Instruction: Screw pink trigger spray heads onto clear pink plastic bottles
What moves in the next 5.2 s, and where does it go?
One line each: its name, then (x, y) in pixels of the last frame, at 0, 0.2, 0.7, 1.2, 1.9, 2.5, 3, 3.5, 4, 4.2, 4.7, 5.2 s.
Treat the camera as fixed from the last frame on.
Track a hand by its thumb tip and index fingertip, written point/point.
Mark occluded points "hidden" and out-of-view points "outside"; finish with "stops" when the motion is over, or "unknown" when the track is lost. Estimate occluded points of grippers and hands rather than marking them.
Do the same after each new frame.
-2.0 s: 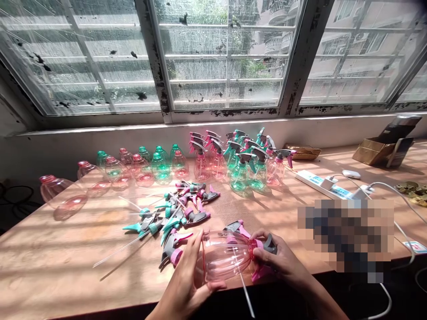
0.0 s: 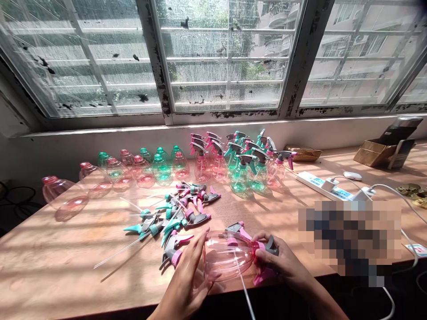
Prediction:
left hand: (213, 274)/(203, 235) (219, 282)/(203, 233) (217, 282)/(201, 235) (214, 278)/(201, 235) (215, 280)/(201, 235) (219, 286)/(204, 235) (212, 274)/(204, 236) (213, 275)/(205, 237) (219, 289)/(204, 235) (214, 286)/(205, 240) (213, 281)/(205, 237) (216, 283)/(206, 236)

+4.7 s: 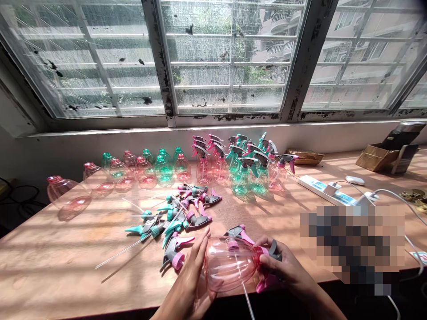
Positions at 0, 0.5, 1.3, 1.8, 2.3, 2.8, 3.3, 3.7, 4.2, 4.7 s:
left hand: (214, 284)/(206, 239) (217, 287)/(207, 238) (217, 293)/(206, 241) (219, 293)/(206, 240) (212, 280)/(207, 240) (219, 293)/(205, 238) (219, 296)/(204, 239) (212, 278)/(208, 239) (216, 284)/(206, 237) (219, 290)/(204, 237)

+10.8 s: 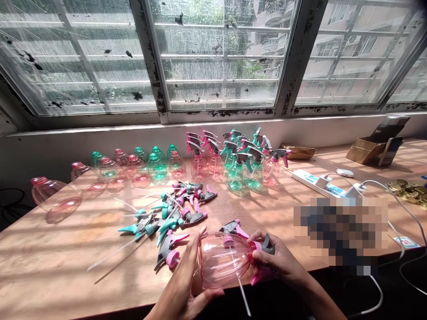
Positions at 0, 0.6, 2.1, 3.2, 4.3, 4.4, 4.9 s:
clear pink plastic bottle: (225, 260) (225, 259) (223, 257) (229, 244) (226, 248) (227, 248) (228, 251)
left hand: (214, 285)/(197, 236) (213, 283)/(197, 235) (205, 270)/(202, 238) (201, 266)/(206, 245) (207, 271)/(204, 243) (207, 272)/(203, 244) (209, 276)/(205, 245)
right hand: (251, 253)/(250, 245) (250, 253)/(249, 246) (251, 251)/(249, 254) (255, 245)/(253, 247) (254, 246)/(255, 256) (254, 246)/(255, 257) (255, 242)/(257, 259)

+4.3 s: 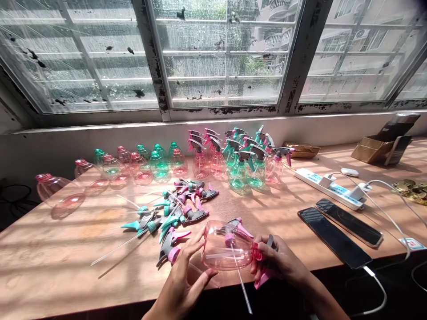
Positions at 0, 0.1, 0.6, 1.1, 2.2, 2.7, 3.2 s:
clear pink plastic bottle: (228, 246) (228, 246) (229, 250) (231, 255) (223, 290) (237, 187) (216, 176)
pink and grey trigger spray head: (267, 252) (267, 253) (268, 252) (268, 252) (266, 276) (249, 176) (218, 155)
left hand: (208, 268)/(205, 241) (208, 270)/(204, 242) (210, 274)/(206, 242) (208, 277)/(207, 250) unknown
right hand: (256, 244)/(256, 255) (256, 245)/(256, 256) (256, 240)/(258, 258) (257, 244)/(256, 256) (253, 273)/(251, 283) (238, 184)/(243, 177) (216, 165)/(217, 159)

